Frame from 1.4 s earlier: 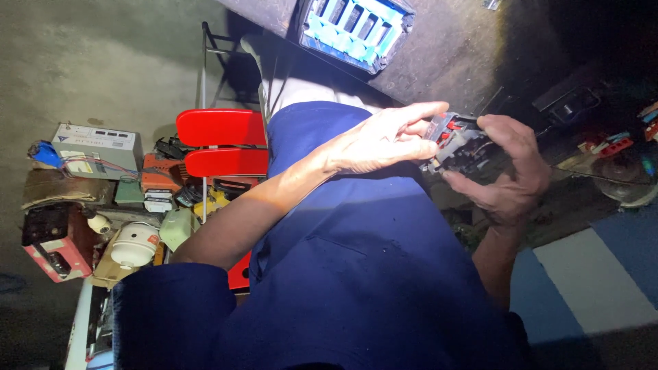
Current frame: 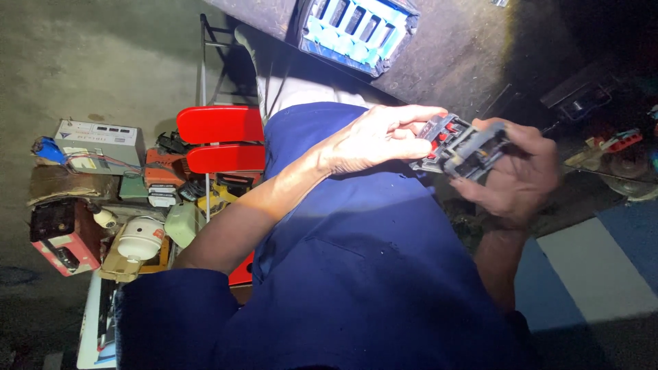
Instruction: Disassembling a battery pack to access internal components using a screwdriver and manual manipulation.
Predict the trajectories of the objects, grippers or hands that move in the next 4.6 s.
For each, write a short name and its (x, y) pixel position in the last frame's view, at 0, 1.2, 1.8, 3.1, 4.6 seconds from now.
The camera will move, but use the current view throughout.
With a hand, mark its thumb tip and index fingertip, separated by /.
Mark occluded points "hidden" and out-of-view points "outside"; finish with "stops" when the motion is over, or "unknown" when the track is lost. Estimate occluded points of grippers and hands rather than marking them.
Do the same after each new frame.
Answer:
black battery cover with red latch and circuit board: (462, 147) (393, 130) (402, 165) (400, 159) (392, 144)
thin L-shaped metal key screwdriver: (496, 100) (496, 100) (496, 100) (496, 100) (424, 149)
left hand: (427, 147)/(446, 114) (419, 153)/(401, 100) (419, 173)/(397, 132) (406, 153)/(392, 115) (390, 138)/(373, 100)
right hand: (452, 179)/(507, 130) (383, 145)/(419, 135) (407, 180)/(420, 135) (441, 138)/(445, 126) (441, 162)/(437, 157)

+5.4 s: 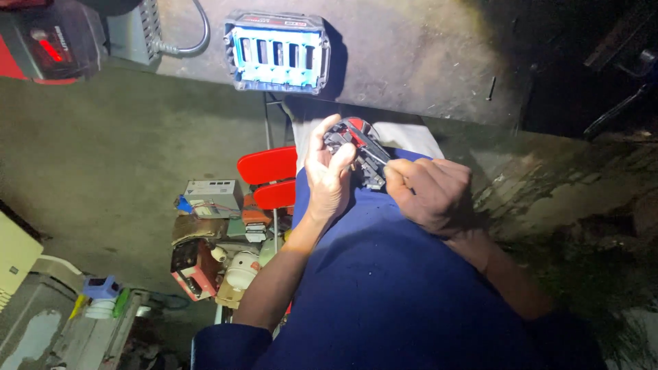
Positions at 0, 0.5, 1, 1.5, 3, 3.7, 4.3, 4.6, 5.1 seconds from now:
black battery cover with red latch and circuit board: (359, 150) (355, 155) (350, 153) (356, 158) (358, 160) (354, 159) (341, 161) stops
thin L-shaped metal key screwdriver: (378, 160) (370, 155) (367, 160) (366, 155) (369, 156) (365, 155) (368, 146) (370, 141) hidden
left hand: (352, 145)/(335, 116) (351, 158)/(335, 128) (356, 161)/(334, 128) (356, 164)/(340, 127) (369, 163)/(342, 128) (366, 157)/(338, 128) (334, 144)/(326, 128) (322, 140)/(325, 127) (331, 149)/(317, 134)
right hand: (392, 164)/(393, 168) (381, 162)/(384, 161) (374, 159)/(393, 174) (369, 161)/(395, 185) (370, 163)/(377, 188) (372, 159)/(377, 187) (366, 173)/(378, 196) (371, 155)/(371, 159) (367, 139)/(356, 129)

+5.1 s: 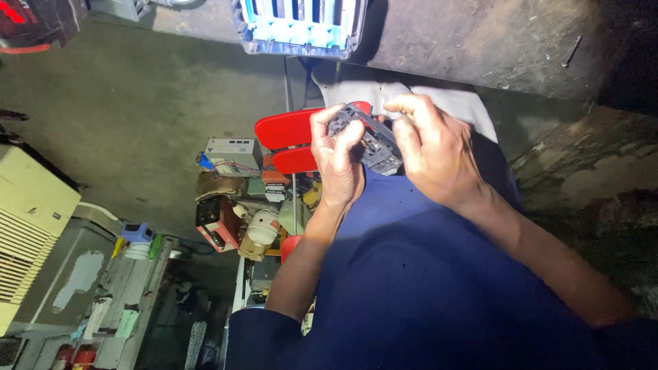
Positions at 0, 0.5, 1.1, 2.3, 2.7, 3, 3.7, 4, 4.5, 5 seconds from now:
left hand: (356, 124)/(340, 104) (363, 141)/(358, 130) (354, 137)/(365, 123) (342, 138)/(357, 114) (343, 137)/(358, 112) (343, 135)/(358, 112) (344, 137)/(358, 112) (346, 138)/(358, 114) (348, 139)/(360, 114) (349, 138)/(363, 113)
right hand: (403, 118)/(390, 104) (367, 160)/(371, 131) (364, 158)/(363, 128) (379, 156)/(397, 160) (385, 155)/(392, 154) (395, 146)/(390, 136) (392, 162)/(380, 147) (391, 160)/(384, 147) stops

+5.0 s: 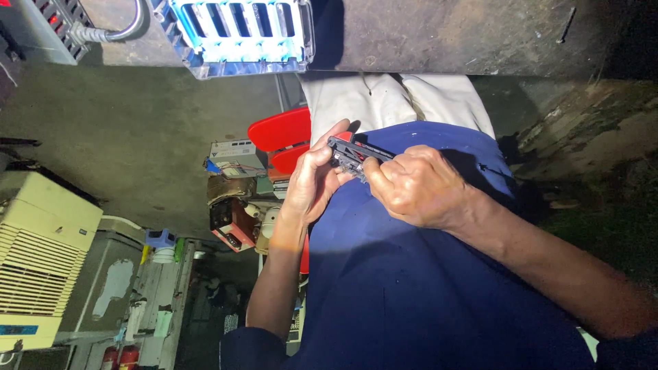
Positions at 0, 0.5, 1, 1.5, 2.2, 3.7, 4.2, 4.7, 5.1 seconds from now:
left hand: (328, 150)/(343, 120) (327, 153)/(342, 122) (329, 154)/(343, 123) (328, 152)/(343, 123) (326, 150)/(344, 124) (339, 154)/(349, 125) stops
right hand: (369, 171)/(366, 160) (368, 172)/(367, 161) (368, 173)/(362, 159) (368, 174)/(366, 159) (367, 165)/(365, 151) (367, 148)/(358, 149) (372, 153)/(372, 153) (375, 149)/(388, 163) (375, 155)/(383, 173)

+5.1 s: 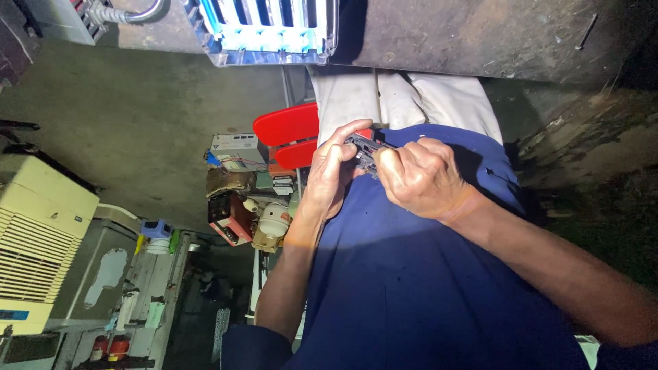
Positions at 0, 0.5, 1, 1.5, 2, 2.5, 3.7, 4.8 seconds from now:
left hand: (354, 151)/(368, 120) (352, 152)/(368, 125) (354, 149)/(367, 118) (353, 148)/(366, 117) (354, 151)/(368, 119) (356, 153)/(365, 117) (348, 163)/(355, 130) (343, 152)/(353, 122)
right hand: (390, 154)/(396, 172) (390, 153)/(395, 172) (393, 154)/(392, 166) (387, 146)/(396, 161) (388, 152)/(397, 166) (389, 150)/(403, 156) (376, 159)/(393, 176) (376, 151)/(390, 166)

